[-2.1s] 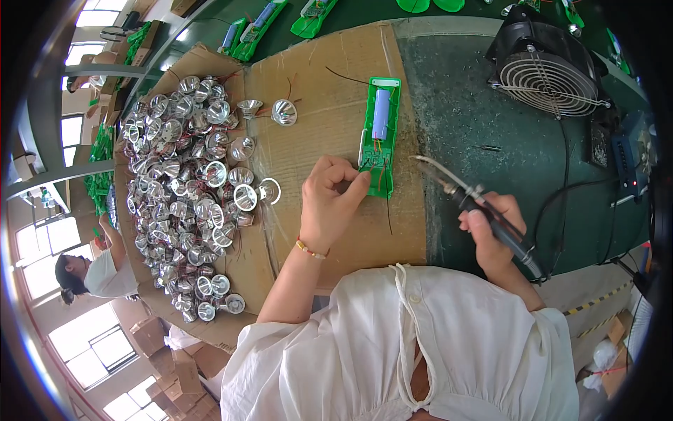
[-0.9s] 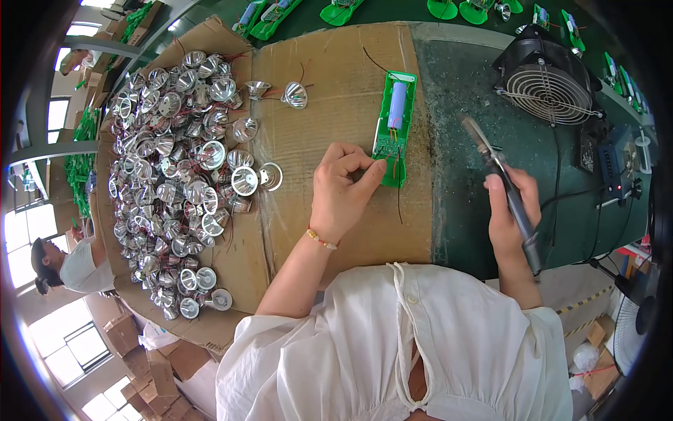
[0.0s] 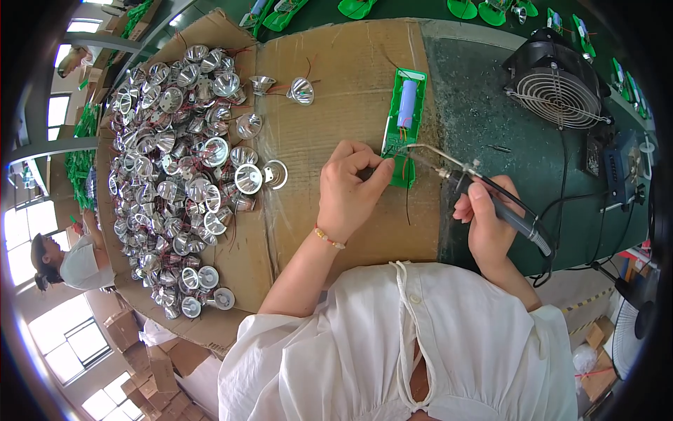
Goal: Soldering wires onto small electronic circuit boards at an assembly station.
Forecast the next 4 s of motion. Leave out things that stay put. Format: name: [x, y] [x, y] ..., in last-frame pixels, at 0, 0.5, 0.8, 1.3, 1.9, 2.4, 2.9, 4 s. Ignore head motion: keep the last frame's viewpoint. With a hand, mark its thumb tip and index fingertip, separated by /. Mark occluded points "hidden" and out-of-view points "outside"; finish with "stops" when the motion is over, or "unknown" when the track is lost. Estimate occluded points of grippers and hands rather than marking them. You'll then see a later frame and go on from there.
soldering iron with solder feeder: [492, 200] [507, 205] [515, 200] [499, 207] [505, 205] [505, 204] [518, 197] [495, 255]
green housing with battery and circuit board: [404, 127] [404, 127] [404, 124] outside stops
green housing with battery and circuit board: hidden hidden hidden outside [343, 20] [306, 55] [273, 91] [273, 91]
green housing with battery and circuit board: hidden hidden hidden [511, 7] [392, 32] [317, 80] stops
green housing with battery and circuit board: hidden hidden hidden outside outside outside [409, 125] [397, 150]
silver reflector cup with wires: hidden hidden [376, 190] [453, 6] stops
left hand: [388, 163]/[384, 164] [387, 163]/[381, 164] [369, 157]/[368, 157] outside [362, 62]/[359, 56] [380, 11]/outside [408, 169]/[384, 133] [351, 230]/[345, 226]
right hand: [477, 184]/[478, 187] [504, 190]/[501, 189] [509, 192]/[511, 188] [480, 195]/[488, 193] [485, 190]/[490, 189] [491, 189]/[494, 188] [503, 179]/[502, 179] [486, 241]/[487, 236]

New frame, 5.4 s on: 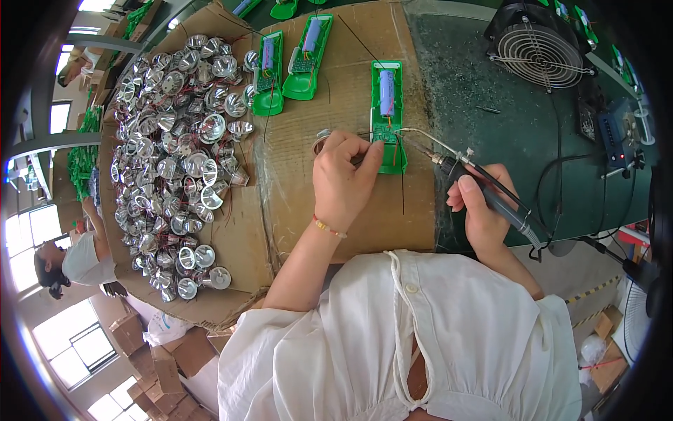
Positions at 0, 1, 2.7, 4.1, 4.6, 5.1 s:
soldering iron with solder feeder: [480, 186] [473, 171] [504, 179] [494, 198] [473, 191] [464, 182]
green housing with battery and circuit board: hidden hidden outside [385, 124] stops
silver reflector cup with wires: hidden [373, 189] [422, 4] stops
silver reflector cup with wires: [322, 142] [322, 142] hidden [302, 149] hidden hidden
left hand: [377, 144]/[369, 149] [379, 153]/[379, 159] outside [325, 149]/[324, 140] [368, 149]/[360, 150] [372, 151]/[365, 155]
right hand: [464, 177]/[469, 172] [455, 155]/[456, 161] [484, 169]/[492, 165] [481, 183]/[481, 176] [452, 177]/[458, 176] [444, 170]/[449, 170]

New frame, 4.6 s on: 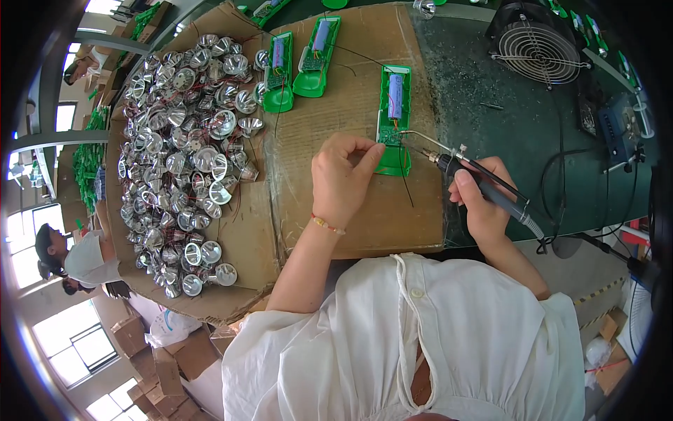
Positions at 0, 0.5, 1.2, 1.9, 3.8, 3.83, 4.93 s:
soldering iron with solder feeder: [480, 183] [470, 176] [473, 178] [492, 189] [491, 193] [491, 193] [488, 186]
left hand: [376, 145]/[368, 146] [380, 147]/[373, 152] [378, 146]/[372, 151] [363, 171]/[356, 161] [381, 181]/[379, 170] [384, 178]/[382, 168] [386, 144]/[378, 150]
right hand: [459, 170]/[465, 170] [451, 163]/[455, 164] [455, 166]/[459, 164] [473, 173]/[477, 170] [474, 179]/[477, 176] [474, 179]/[477, 176] [473, 173]/[477, 170]

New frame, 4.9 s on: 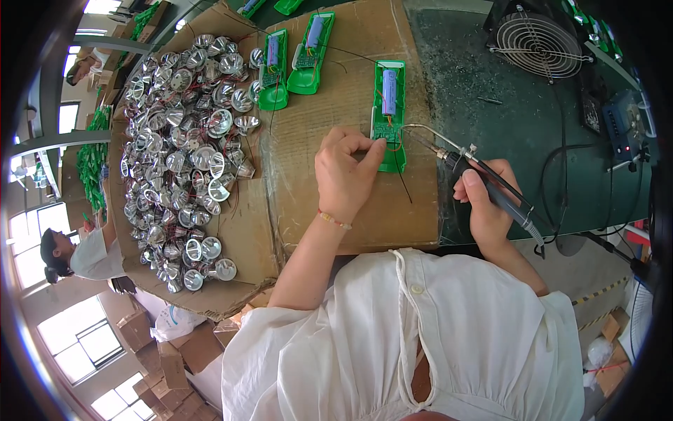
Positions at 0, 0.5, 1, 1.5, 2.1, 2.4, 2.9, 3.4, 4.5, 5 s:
soldering iron with solder feeder: [484, 184] [508, 167] [502, 170] [510, 166] [517, 171] [495, 198] [488, 196] [488, 193] [486, 192] [477, 181]
green housing with battery and circuit board: [389, 116] [403, 82] outside outside outside outside hidden hidden hidden hidden
green housing with battery and circuit board: [289, 5] [289, 5] [289, 5] [394, 71] [395, 120] stops
silver reflector cup with wires: hidden [382, 157] outside outside outside outside hidden hidden hidden hidden
left hand: [381, 141]/[373, 146] [385, 118]/[382, 123] outside [379, 97]/[375, 103] [263, 139]/[257, 140] [367, 162]/[366, 159] [388, 152]/[384, 152] [388, 151]/[384, 152] [374, 153]/[369, 158] [381, 149]/[374, 157]
right hand: [468, 170]/[473, 167] [497, 154]/[500, 151] [484, 159]/[490, 158] [494, 150]/[499, 149] [506, 153]/[506, 152] [477, 184]/[484, 177] [463, 184]/[472, 179] [462, 177]/[469, 174] [462, 179]/[471, 175] [455, 170]/[461, 169]

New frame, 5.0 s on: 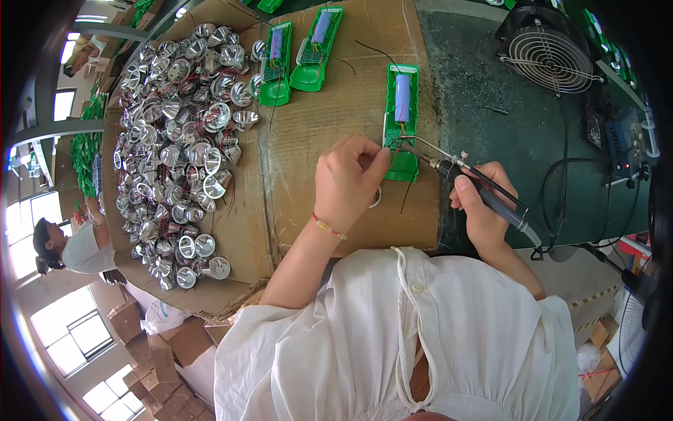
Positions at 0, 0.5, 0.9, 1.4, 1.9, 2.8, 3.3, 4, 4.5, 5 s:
soldering iron with solder feeder: [480, 189] [480, 189] [480, 189] [492, 194] [524, 187] [514, 167] [520, 180] [487, 198] [477, 185] [488, 190]
green housing with battery and circuit board: [401, 121] [401, 121] [401, 121] [401, 121] [408, 106] outside stops
green housing with battery and circuit board: hidden hidden hidden hidden outside [398, 86] [398, 116] stops
silver reflector cup with wires: [375, 196] [375, 196] [375, 196] [375, 196] [386, 185] outside stops

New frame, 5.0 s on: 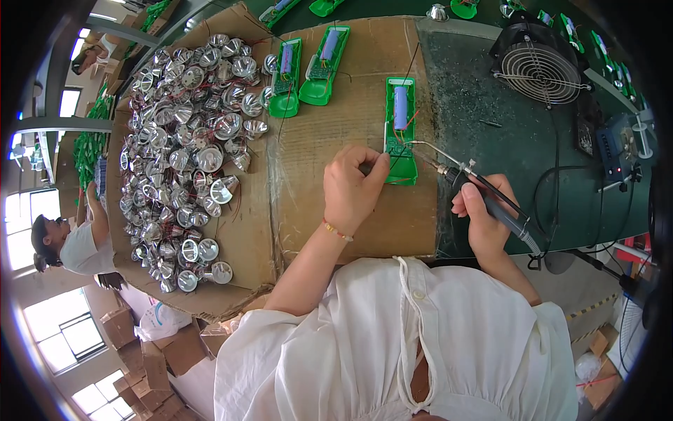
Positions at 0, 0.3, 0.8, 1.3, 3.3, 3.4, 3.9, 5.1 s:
soldering iron with solder feeder: [484, 198] [487, 200] [485, 203] [479, 202] [508, 186] [509, 187] [499, 196] [470, 195]
silver reflector cup with wires: hidden hidden hidden hidden [248, 156] [249, 155] [341, 196] hidden
left hand: [383, 156]/[377, 163] [385, 157]/[378, 165] [389, 170]/[385, 168] [391, 159]/[383, 159] [246, 157]/[246, 141] [248, 154]/[248, 142] [351, 164]/[345, 158] [373, 155]/[367, 161]
right hand: [466, 185]/[472, 183] [469, 188]/[475, 186] [465, 193]/[472, 191] [456, 190]/[464, 189] [494, 165]/[494, 165] [494, 165]/[494, 165] [483, 181]/[487, 177] [449, 179]/[456, 181]

